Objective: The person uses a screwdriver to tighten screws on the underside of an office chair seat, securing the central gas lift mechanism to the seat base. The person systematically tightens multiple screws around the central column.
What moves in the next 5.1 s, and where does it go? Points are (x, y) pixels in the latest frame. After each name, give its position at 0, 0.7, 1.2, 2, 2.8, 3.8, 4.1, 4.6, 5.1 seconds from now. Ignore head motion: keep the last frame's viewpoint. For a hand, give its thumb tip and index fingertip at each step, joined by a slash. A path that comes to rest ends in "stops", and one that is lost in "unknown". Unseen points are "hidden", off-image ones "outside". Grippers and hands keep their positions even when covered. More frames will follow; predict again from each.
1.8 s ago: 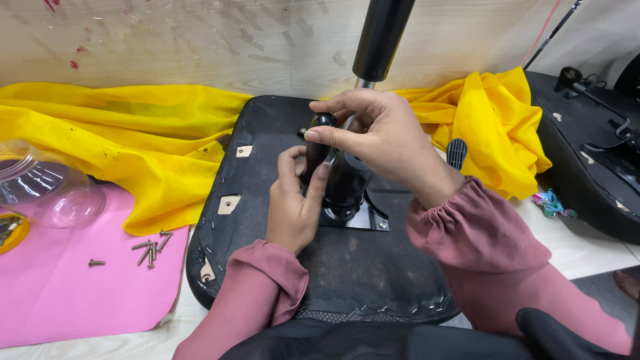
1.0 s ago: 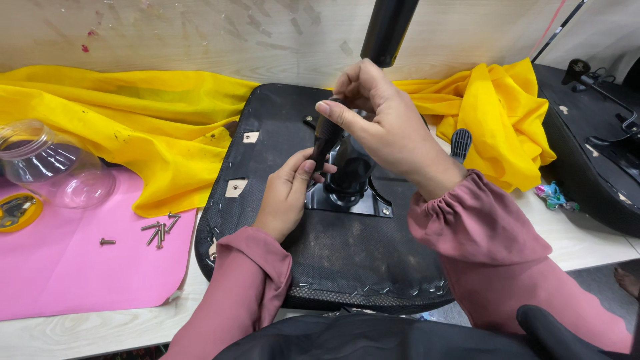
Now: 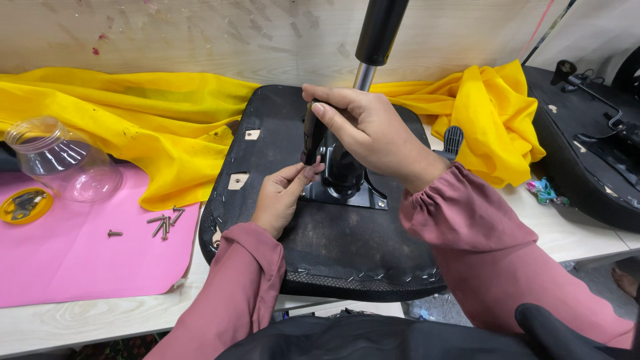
left hand: (314, 169)/(322, 164) (319, 151)/(313, 146) (321, 153)/(306, 139) (318, 149)/(302, 137) (334, 147)/(319, 129) (333, 149)/(304, 140) (319, 145)/(317, 139) (309, 178)/(307, 173) (311, 189)/(305, 177)
right hand: (312, 108)/(301, 87) (311, 113)/(300, 82) (299, 124)/(305, 104) (307, 128)/(294, 98) (316, 118)/(306, 91) (307, 120)/(302, 87) (307, 117)/(302, 80) (308, 118)/(305, 78) (310, 124)/(308, 74)

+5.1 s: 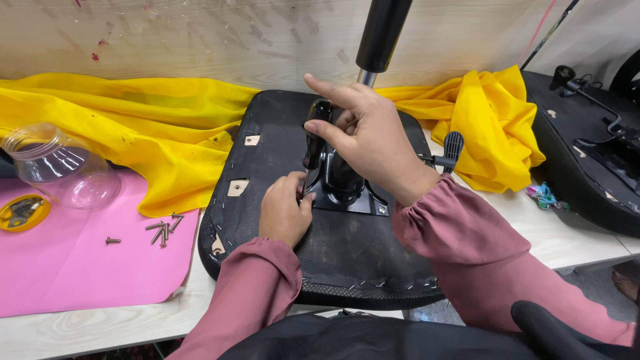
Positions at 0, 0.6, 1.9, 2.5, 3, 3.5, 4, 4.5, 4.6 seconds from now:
left hand: (312, 194)/(305, 182) (308, 203)/(301, 194) (300, 196)/(302, 192) (285, 196)/(301, 185) (300, 184)/(303, 181) (299, 191)/(302, 183) (283, 196)/(301, 182) stops
right hand: (311, 130)/(309, 81) (319, 128)/(313, 101) (314, 125)/(308, 99) (312, 137)/(313, 104) (300, 137)/(298, 100) (314, 124)/(300, 100) (314, 121)/(310, 96) (305, 135)/(302, 99) (306, 132)/(301, 89)

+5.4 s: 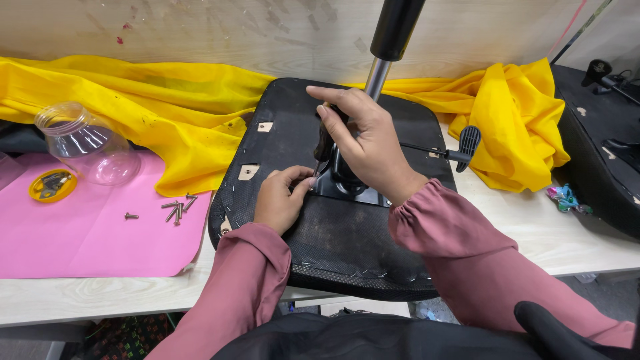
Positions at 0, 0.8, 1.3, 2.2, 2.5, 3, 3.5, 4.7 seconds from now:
black-handled screwdriver: (324, 144) (317, 141) (318, 134) (317, 130) (315, 133) (326, 131) stops
left hand: (313, 181)/(313, 175) (316, 176)/(312, 173) (319, 168)/(311, 172) (322, 162)/(312, 175) (324, 176)/(313, 175) (317, 195)/(312, 177) (313, 188)/(310, 177) (305, 185)/(309, 178)
right hand: (322, 112)/(312, 90) (310, 125)/(305, 87) (321, 98)/(304, 74) (316, 103)/(301, 66) (297, 107)/(290, 70) (324, 105)/(315, 66) (317, 116)/(304, 74) (319, 117)/(301, 82)

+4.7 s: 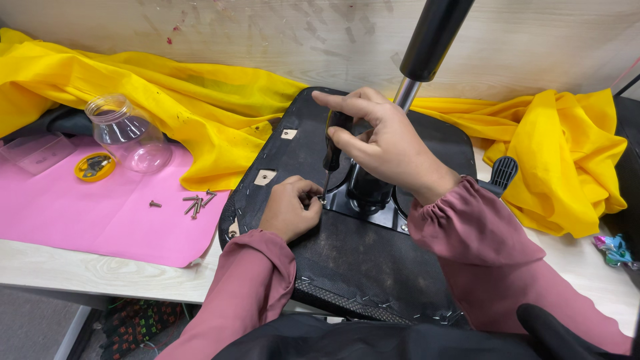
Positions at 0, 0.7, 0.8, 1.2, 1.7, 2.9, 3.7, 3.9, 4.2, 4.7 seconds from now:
black-handled screwdriver: (333, 152) (331, 154) (334, 153) (335, 151) (328, 154) (331, 150) (324, 156) (333, 153) (349, 150) (334, 154)
right hand: (332, 135)/(317, 99) (330, 137)/(319, 93) (328, 136)/(320, 104) (332, 126)/(324, 80) (314, 135)/(315, 99) (329, 125)/(322, 75) (317, 135)/(314, 109) (329, 130)/(332, 103) (350, 137)/(359, 95) (323, 148)/(326, 105)

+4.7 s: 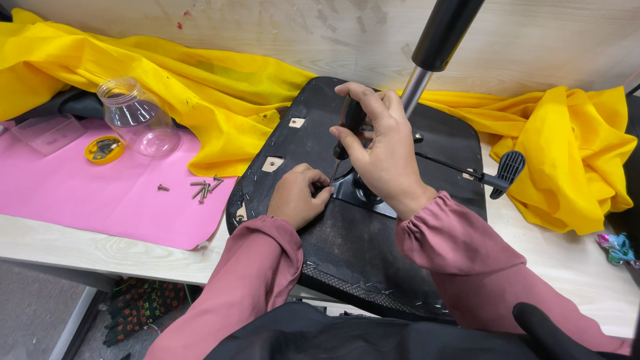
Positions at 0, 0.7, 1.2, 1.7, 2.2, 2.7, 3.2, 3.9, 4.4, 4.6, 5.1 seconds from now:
black-handled screwdriver: (345, 140) (389, 151) (436, 183) (460, 206) (458, 216) (431, 217) (438, 216) (483, 197) (473, 195) stops
left hand: (331, 191)/(328, 186) (329, 190)/(328, 188) (328, 193)/(329, 191) (368, 228)/(361, 206) (365, 218)/(369, 204) (359, 216)/(365, 205) (358, 216)/(364, 204) (408, 232)/(410, 216) (416, 226)/(412, 220) (418, 226)/(409, 220) (423, 228)/(413, 221)
right hand: (334, 133)/(339, 89) (373, 153)/(376, 125) (417, 180)/(420, 176) (448, 187)/(458, 182) (453, 191)/(461, 187) (427, 206)/(427, 198) (437, 210)/(442, 200) (497, 171)/(521, 157) (480, 170)/(498, 159) (480, 175)/(497, 164) (477, 172)/(488, 162)

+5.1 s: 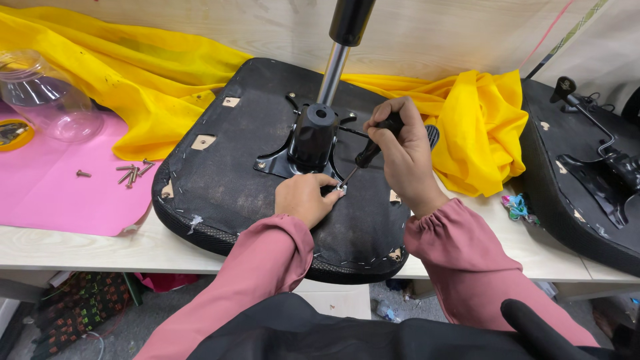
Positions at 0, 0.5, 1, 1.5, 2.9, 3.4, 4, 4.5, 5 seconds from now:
black-handled screwdriver: (369, 151) (357, 147) (369, 145) (365, 138) (362, 135) (371, 135) (364, 139) (364, 142) (376, 138)
left hand: (343, 193)/(336, 188) (341, 193)/(335, 188) (341, 192)/(336, 187) (336, 188)/(334, 184) (355, 148)/(365, 142) (356, 193)/(340, 177) (349, 187)/(339, 183) (343, 187)/(336, 185) (342, 187)/(338, 185)
right hand: (374, 131)/(381, 119) (343, 140)/(353, 95) (366, 129)/(371, 96) (377, 122)/(367, 82) (368, 118)/(360, 86) (369, 117)/(371, 87) (364, 129)/(366, 93) (360, 130)/(358, 95) (384, 115)/(380, 81)

